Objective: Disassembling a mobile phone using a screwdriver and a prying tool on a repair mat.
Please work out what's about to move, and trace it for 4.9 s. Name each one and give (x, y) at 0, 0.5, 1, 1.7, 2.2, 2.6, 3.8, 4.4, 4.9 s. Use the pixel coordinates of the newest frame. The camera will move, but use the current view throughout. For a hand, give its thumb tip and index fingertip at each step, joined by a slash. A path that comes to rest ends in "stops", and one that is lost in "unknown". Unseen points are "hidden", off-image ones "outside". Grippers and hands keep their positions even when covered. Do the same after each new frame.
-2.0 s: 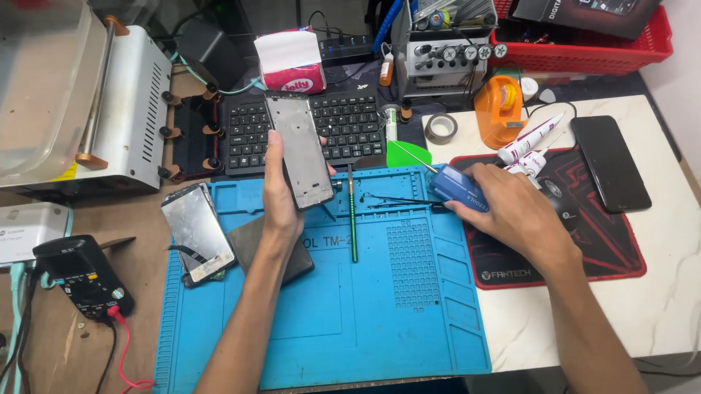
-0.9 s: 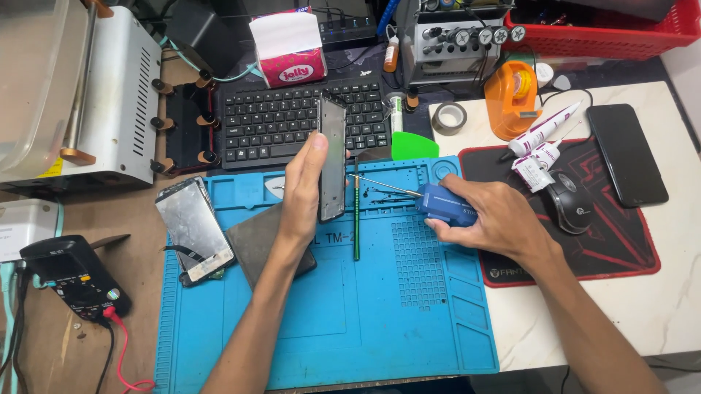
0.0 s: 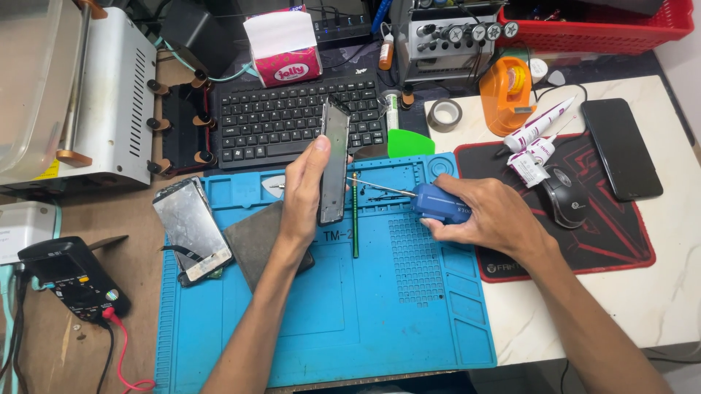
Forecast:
left hand: (322, 143)/(354, 147) (320, 148)/(353, 154) (325, 145)/(355, 153) (304, 142)/(346, 144) (316, 140)/(351, 142) (315, 143)/(349, 140) (301, 137)/(349, 142) (304, 142)/(349, 145) (303, 143)/(350, 144)

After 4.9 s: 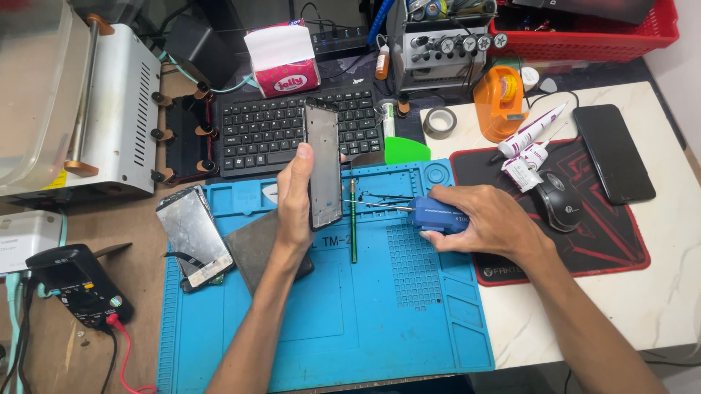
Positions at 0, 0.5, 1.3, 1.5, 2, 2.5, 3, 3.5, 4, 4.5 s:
silver phone frame: (323, 165) (318, 165) (316, 163) (317, 165) (313, 163) (301, 163) (325, 166) (352, 195) (357, 201) (357, 201)
blue electric tool with metal shaft: (441, 217) (442, 218) (443, 217) (442, 216) (444, 216) (444, 220) (443, 207) (451, 193) (443, 184) (451, 195)
left hand: (301, 151)/(347, 151) (293, 153)/(341, 147) (288, 154)/(337, 146) (291, 154)/(337, 148) (288, 157)/(332, 148) (264, 158)/(315, 131) (288, 142)/(337, 141) (353, 186)/(340, 162) (366, 182)/(357, 159) (367, 190)/(367, 186)
right hand: (426, 236)/(431, 208) (425, 238)/(431, 211) (427, 237)/(433, 211) (427, 237)/(433, 210) (428, 236)/(431, 209) (428, 242)/(431, 213) (426, 225)/(430, 195) (425, 212)/(434, 166) (422, 202)/(429, 164) (428, 218)/(441, 181)

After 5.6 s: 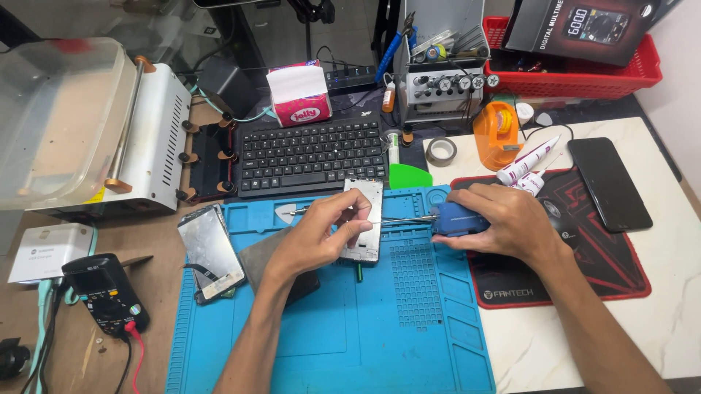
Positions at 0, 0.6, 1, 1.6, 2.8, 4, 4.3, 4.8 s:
silver phone frame: (361, 221) (361, 221) (361, 221) (362, 215) (372, 211) (299, 196) (321, 174) (347, 191)
blue electric tool with metal shaft: (461, 220) (477, 205) (476, 202) (472, 204) (444, 204) (467, 217) stops
green-handled prying knife: (359, 273) (359, 273) (359, 273) (359, 273) (359, 273) (378, 232) (415, 217) (414, 258)
left hand: (369, 218)/(369, 224) (364, 211)/(364, 213) (384, 210)/(382, 211) (387, 212)/(392, 213) (376, 211)/(358, 184) (284, 169)/(304, 156) (315, 151)/(330, 135) (347, 170)/(358, 152)
right hand: (440, 241)/(448, 203) (450, 223)/(463, 188) (452, 222)/(467, 187) (448, 224)/(462, 188) (429, 216)/(444, 182) (378, 238)/(380, 232) (398, 204)/(405, 207) (385, 234)/(387, 230)

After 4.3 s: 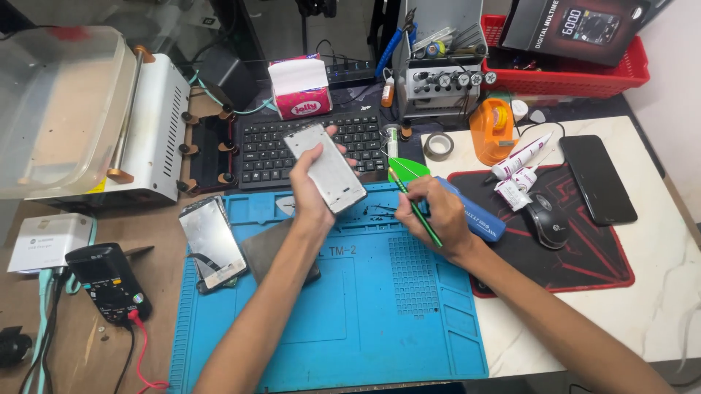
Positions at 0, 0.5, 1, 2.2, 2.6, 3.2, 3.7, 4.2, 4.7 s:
silver phone frame: (325, 167) (351, 183) (336, 182) stops
green-handled prying knife: (416, 209) (416, 246) (423, 246) (427, 250) stops
left hand: (321, 144)/(334, 129) (352, 164)/(362, 146) (336, 164)/(345, 145) (347, 167)/(352, 146) (344, 167)/(348, 146) (352, 169)/(358, 146) (347, 168)/(354, 144) stops
right hand: (400, 197)/(407, 200) (388, 226)/(390, 222) (399, 228)/(402, 227) (402, 226)/(406, 231) (399, 225)/(403, 229) (399, 224)/(402, 228) (400, 229)/(404, 231) stops

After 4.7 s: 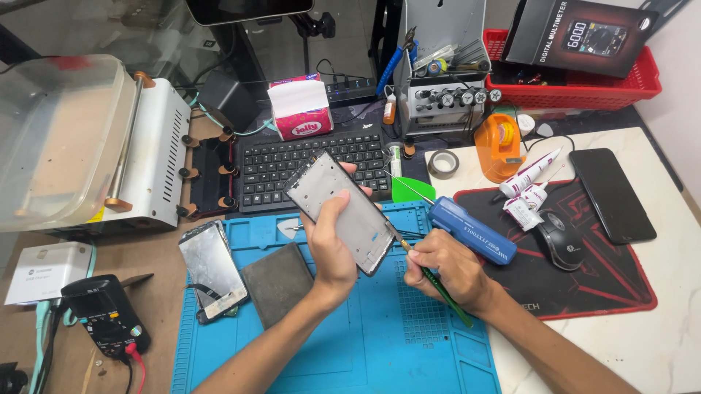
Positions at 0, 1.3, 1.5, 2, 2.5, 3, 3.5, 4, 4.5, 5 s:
silver phone frame: (341, 212) (339, 211) (345, 213) (339, 210) (338, 209) (339, 209) (302, 195) (300, 196) stops
green-handled prying knife: (435, 281) (434, 280) (432, 277) (434, 281) (431, 277) (432, 281) (414, 258) (420, 266) stops
left hand: (349, 195)/(353, 168) (349, 193)/(356, 169) (357, 197)/(364, 171) (348, 194)/(354, 168) (348, 191)/(355, 166) (349, 192)/(353, 167) (303, 173)/(306, 152) (299, 171)/(295, 157) (297, 175)/(287, 158) (301, 179)/(292, 159)
right hand: (406, 256)/(409, 258) (403, 255)/(409, 258) (402, 251)/(406, 254) (405, 254)/(410, 260) (404, 251)/(407, 255) (402, 253)/(407, 257) (379, 228)/(384, 235) (383, 233)/(390, 244) stops

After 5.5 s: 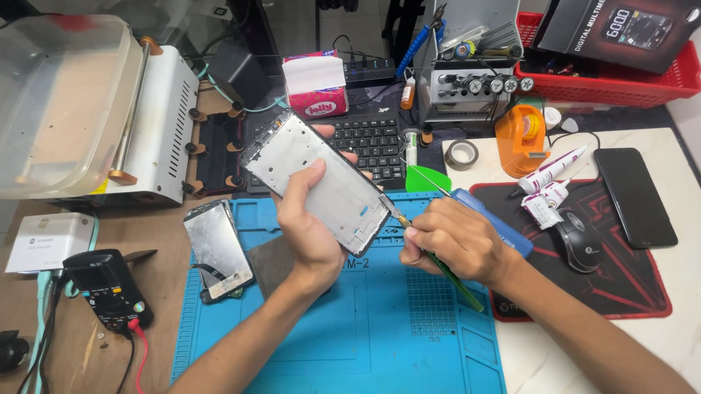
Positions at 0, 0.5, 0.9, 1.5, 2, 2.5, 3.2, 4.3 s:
silver phone frame: (318, 182) (303, 177) (316, 182) (329, 175) (324, 174) (331, 178) (332, 178) (380, 185)
green-handled prying knife: (439, 263) (439, 263) (432, 258) (458, 235) (361, 105) (366, 88) hidden (482, 131)
small orange bottle with white cap: (409, 94) (409, 94) (409, 94) (409, 94) (408, 84) hidden hidden (459, 139)
left hand: (323, 162)/(320, 132) (307, 156)/(298, 136) (322, 160)/(307, 145) (332, 149)/(324, 143) (327, 146)/(321, 140) (333, 154)/(336, 136) (335, 153)/(338, 138) (387, 164)/(392, 149)
right hand: (404, 232)/(412, 240) (403, 228)/(407, 237) (397, 220)/(400, 232) (421, 184)/(415, 204) (391, 114)/(394, 97) (394, 96)/(403, 73) (392, 112)/(395, 92) (475, 147)/(478, 133)

